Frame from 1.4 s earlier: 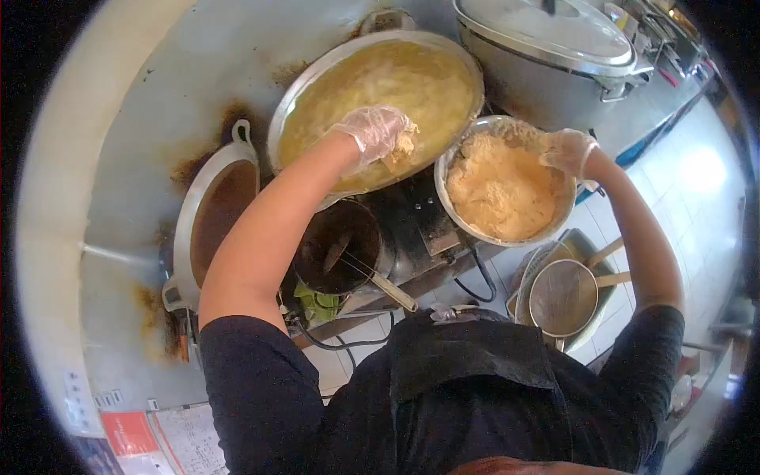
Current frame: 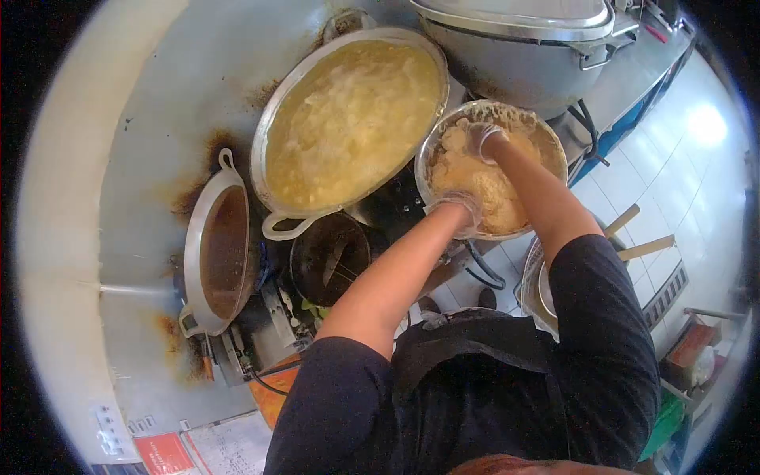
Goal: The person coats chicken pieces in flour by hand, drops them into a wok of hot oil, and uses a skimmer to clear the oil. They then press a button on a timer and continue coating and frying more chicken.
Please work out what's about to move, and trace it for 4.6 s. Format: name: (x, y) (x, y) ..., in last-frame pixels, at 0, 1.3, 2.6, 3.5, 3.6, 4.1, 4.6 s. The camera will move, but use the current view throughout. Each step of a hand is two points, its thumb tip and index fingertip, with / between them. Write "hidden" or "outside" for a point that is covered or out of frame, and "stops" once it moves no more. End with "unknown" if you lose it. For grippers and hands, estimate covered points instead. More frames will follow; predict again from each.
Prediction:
left hand: (475, 215)/(472, 204) (468, 210)/(475, 201) (471, 165)/(468, 168) (480, 166)/(474, 163) (476, 165)/(470, 165) (488, 176)/(481, 177) (486, 159)/(480, 152)
right hand: (467, 153)/(475, 142) (487, 158)/(478, 135) (490, 162)/(485, 146) (489, 141)/(492, 144) (500, 141)/(504, 141) (532, 148)/(529, 144) (516, 156)/(516, 139)

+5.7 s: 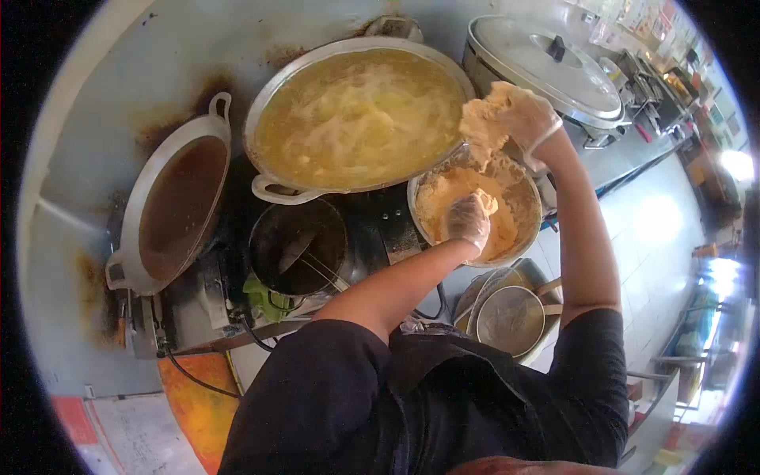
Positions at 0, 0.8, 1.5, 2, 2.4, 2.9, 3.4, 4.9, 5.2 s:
flour-coated chicken piece: (482, 204) (509, 124) hidden hidden hidden hidden hidden hidden hidden
flour-coated chicken piece: hidden hidden hidden hidden (455, 192) (474, 179) (456, 184) (443, 191) (443, 188)
left hand: (483, 205)/(481, 205) (506, 122)/(495, 118) (460, 52)/(450, 49) (512, 216)/(510, 210) (462, 213)/(459, 209) (466, 190)/(464, 186) (471, 204)/(468, 184) (446, 201)/(440, 192) (451, 200)/(444, 190)
right hand: (494, 115)/(491, 90) (521, 31)/(521, 18) (525, 212)/(530, 205) (493, 241)/(493, 229) (485, 221)/(487, 217) (500, 215)/(491, 197) (489, 193)/(494, 187) (494, 243)/(498, 236) (496, 232)/(501, 221)

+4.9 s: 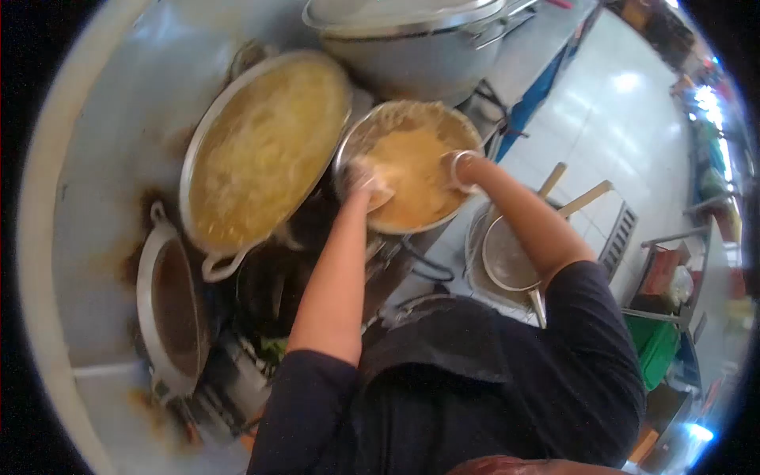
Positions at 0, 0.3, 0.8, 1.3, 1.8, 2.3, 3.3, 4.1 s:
flour-coated chicken piece: hidden hidden (427, 154) (431, 155) (436, 156) (415, 146) (296, 161) hidden
flour-coated chicken piece: (372, 171) (374, 167) (384, 164) (410, 160) (401, 152) (390, 153) (423, 175) (250, 191)
left hand: (379, 179)/(371, 173) (387, 173)/(376, 168) (382, 165)/(378, 163) (419, 164)/(412, 163) (399, 151)/(399, 149) (404, 158)/(400, 156) (429, 174)/(424, 170) (244, 190)/(243, 185)
right hand: (449, 190)/(451, 180) (442, 181)/(442, 167) (428, 154)/(424, 147) (442, 175)/(439, 169) (451, 168)/(440, 151) (410, 153)/(412, 137) (305, 146)/(291, 141) (433, 96)/(423, 73)

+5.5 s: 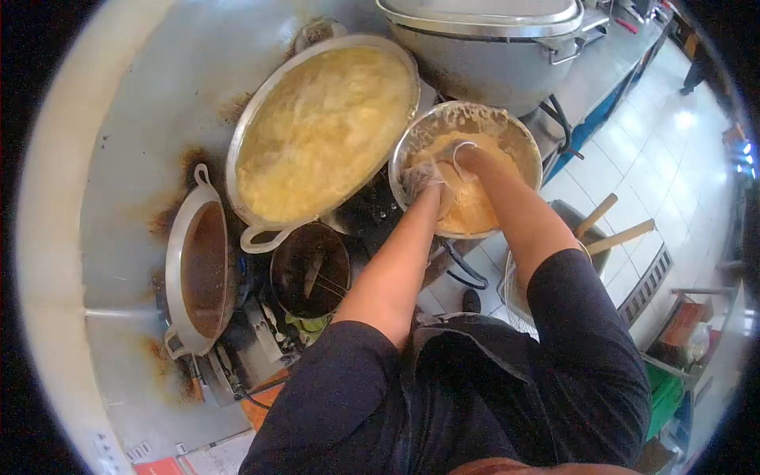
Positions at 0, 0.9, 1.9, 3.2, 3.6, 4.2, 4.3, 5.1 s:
flour-coated chicken piece: hidden hidden hidden (489, 148) (437, 90) (361, 135) (365, 143) hidden
flour-coated chicken piece: hidden hidden (450, 147) (451, 156) (467, 168) (485, 176) (492, 162) (358, 62)
left hand: (432, 157)/(419, 159) (439, 152)/(440, 158) (454, 150)/(454, 148) (469, 176)/(462, 165) (477, 171)/(478, 166) (486, 182)/(480, 174) (490, 174)/(483, 168) (359, 42)/(348, 44)
right hand: (434, 156)/(442, 153) (484, 153)/(462, 146) (485, 162)/(489, 161) (492, 150)/(496, 148) (437, 73)/(435, 67) (377, 110)/(370, 104) (398, 93)/(390, 89) (539, 159)/(543, 152)

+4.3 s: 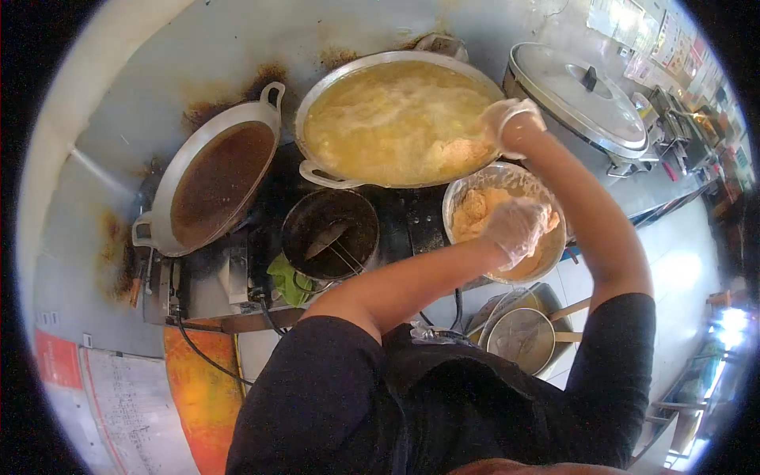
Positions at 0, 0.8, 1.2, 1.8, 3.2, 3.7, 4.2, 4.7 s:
flour-coated chicken piece: (547, 220) (482, 92) hidden hidden hidden hidden hidden hidden
flour-coated chicken piece: hidden hidden hidden hidden hidden (508, 214) (524, 206) (518, 212)
left hand: (542, 227)/(538, 221) (494, 80)/(483, 75) (501, 78)/(511, 71) (484, 257)/(488, 250) (480, 201)/(484, 207) (476, 199)/(482, 201) (497, 193)/(502, 198) (497, 207)/(507, 208)
right hand: (507, 135)/(500, 128) (586, 230)/(588, 227) (570, 259)/(569, 258) (538, 262)/(543, 250) (489, 246)/(495, 237) (506, 221)/(512, 219) (519, 220)/(521, 213) (520, 233)/(517, 224)

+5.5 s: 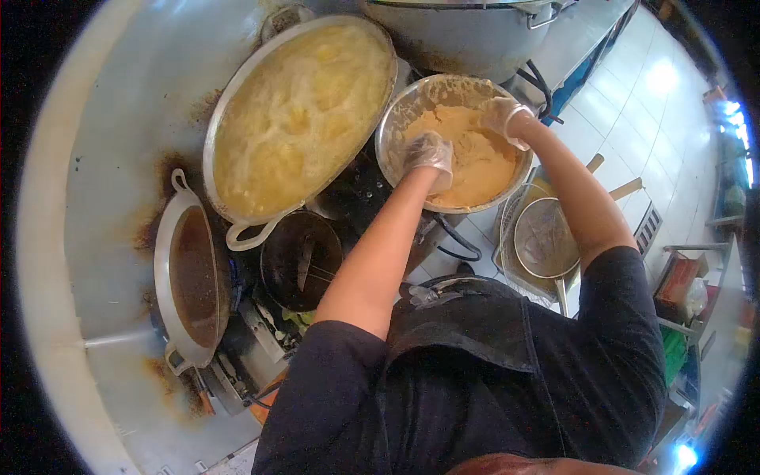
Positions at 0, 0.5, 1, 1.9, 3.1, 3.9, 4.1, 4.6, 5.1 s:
flour-coated chicken piece: (477, 134) (478, 134) (470, 137) (332, 89) (348, 86) stops
flour-coated chicken piece: (425, 142) (433, 137) (441, 123) (474, 140) (242, 108) hidden hidden hidden hidden
flour-coated chicken piece: hidden hidden hidden hidden hidden hidden hidden (446, 176) (428, 137)
left hand: (446, 155)/(437, 150) (437, 145)/(436, 139) (445, 134)/(446, 120) (479, 148)/(477, 148) (223, 104)/(218, 95) (432, 42)/(425, 32) (505, 90)/(498, 81) (433, 188)/(435, 180) (430, 127)/(428, 131)
right hand: (483, 130)/(480, 122) (509, 145)/(503, 138) (469, 149)/(469, 140) (320, 73)/(317, 57) (527, 120)/(531, 114) (517, 155)/(517, 148) (521, 156)/(527, 149) (478, 169)/(479, 150) (465, 192)/(463, 185)

